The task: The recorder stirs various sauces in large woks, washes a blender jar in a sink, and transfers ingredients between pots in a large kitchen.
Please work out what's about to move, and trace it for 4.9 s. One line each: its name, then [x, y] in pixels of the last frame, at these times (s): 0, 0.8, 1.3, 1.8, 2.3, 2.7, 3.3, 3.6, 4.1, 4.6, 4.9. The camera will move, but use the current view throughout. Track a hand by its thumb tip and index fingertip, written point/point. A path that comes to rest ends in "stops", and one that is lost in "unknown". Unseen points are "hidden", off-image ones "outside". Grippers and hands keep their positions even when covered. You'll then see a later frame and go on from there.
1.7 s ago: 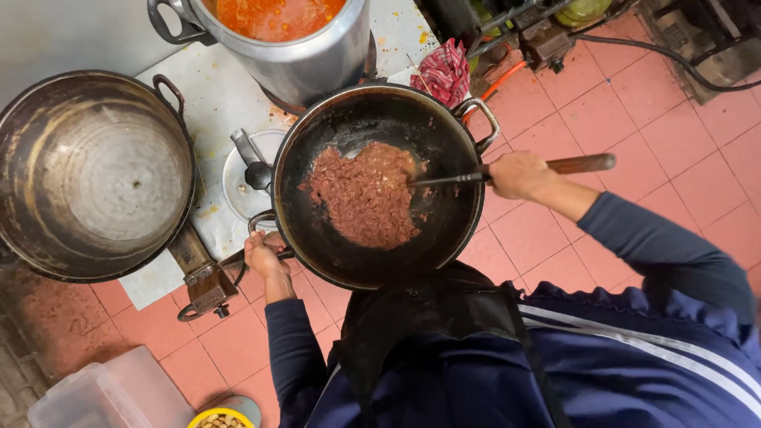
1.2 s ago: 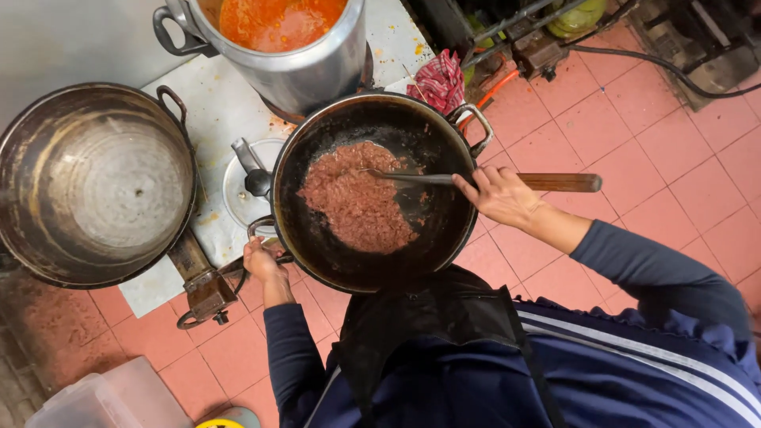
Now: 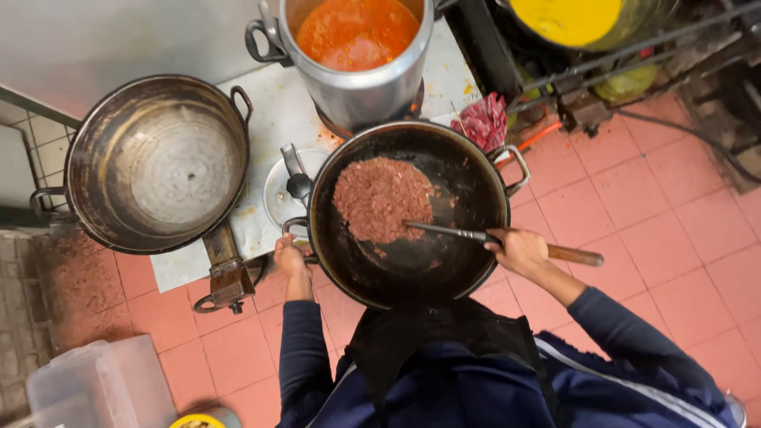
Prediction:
metal spatula with wooden handle: [482, 237] [506, 229] [516, 223] [526, 127] [470, 7] outside [539, 181] [497, 193] [490, 202] [499, 196] [532, 190]
right hand: [487, 244]/[488, 231] [518, 240]/[523, 228] [527, 233]/[531, 221] [550, 144]/[551, 128] [478, 21]/outside outside [549, 180]/[537, 161] [505, 207]/[502, 193] [499, 211]/[496, 194] [522, 206]/[502, 187] [536, 190]/[531, 180]

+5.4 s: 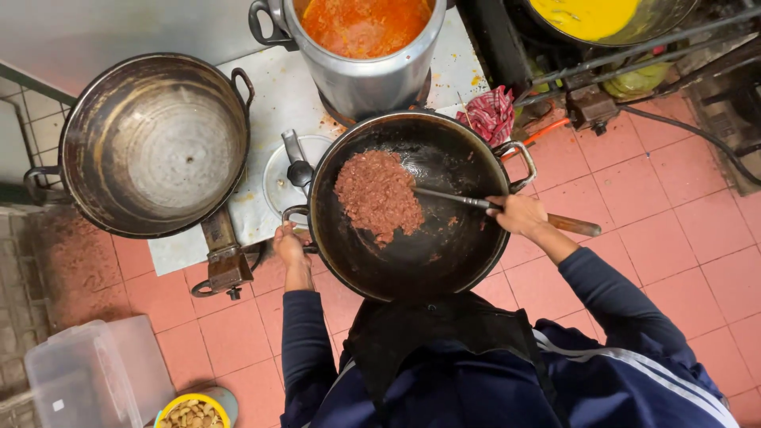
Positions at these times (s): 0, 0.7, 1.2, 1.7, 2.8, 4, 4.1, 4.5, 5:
metal spatula with wooden handle: [482, 203] [510, 203] [534, 188] [553, 23] outside outside outside [566, 135] [464, 136]
right hand: [489, 213]/[488, 198] [523, 212]/[520, 198] [551, 197]/[548, 184] [567, 36]/[564, 20] [429, 4]/[434, 1] outside outside [583, 129]/[583, 121] [491, 138]/[468, 126]

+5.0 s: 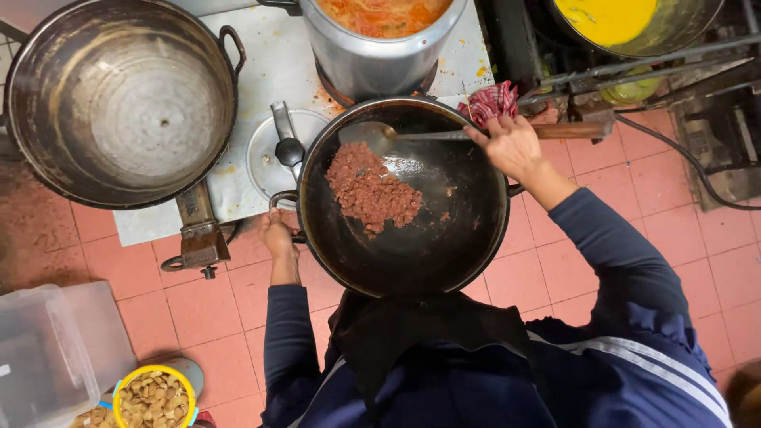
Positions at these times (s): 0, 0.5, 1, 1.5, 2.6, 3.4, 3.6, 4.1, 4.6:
metal spatula with wooden handle: [470, 134] [547, 168] [475, 206] [517, 207] [581, 31] outside outside stops
right hand: [497, 140]/[476, 124] [546, 167]/[535, 154] [487, 214]/[478, 198] [536, 218]/[529, 199] [602, 49]/[593, 26] [473, 4]/outside [441, 42]/[440, 32] [411, 101]/[395, 85] [481, 2]/outside

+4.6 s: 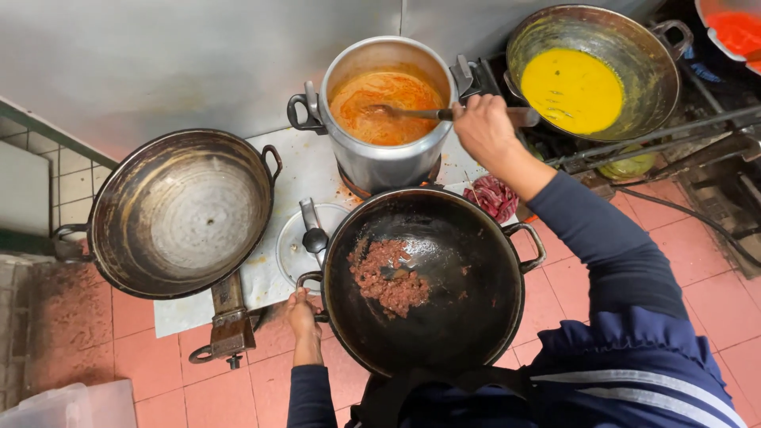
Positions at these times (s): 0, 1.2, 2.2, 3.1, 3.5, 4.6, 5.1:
metal spatula with wooden handle: [446, 114] [561, 262] [502, 316] [570, 278] [472, 239] [519, 292] [583, 242]
right hand: [467, 118]/[465, 105] [582, 267]/[579, 260] [541, 321]/[532, 312] [590, 285]/[580, 276] [498, 239]/[471, 226] [540, 302]/[531, 289] [618, 253]/[604, 238]

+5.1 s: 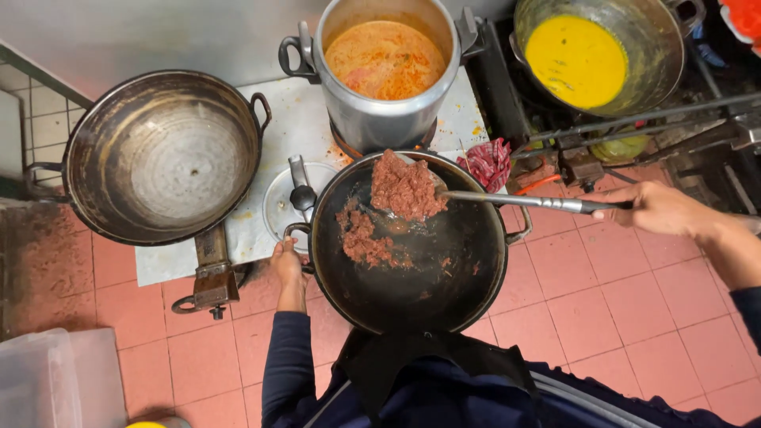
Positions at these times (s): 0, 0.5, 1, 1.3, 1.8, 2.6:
metal spatula with wooden handle: [565, 204] [525, 80] [517, 58] [602, 138] [487, 217] [546, 245]
right hand: [597, 219]/[586, 204] [541, 95]/[540, 74] [547, 75]/[533, 55] [637, 166]/[623, 136] [511, 222]/[511, 220] [546, 245]/[543, 249]

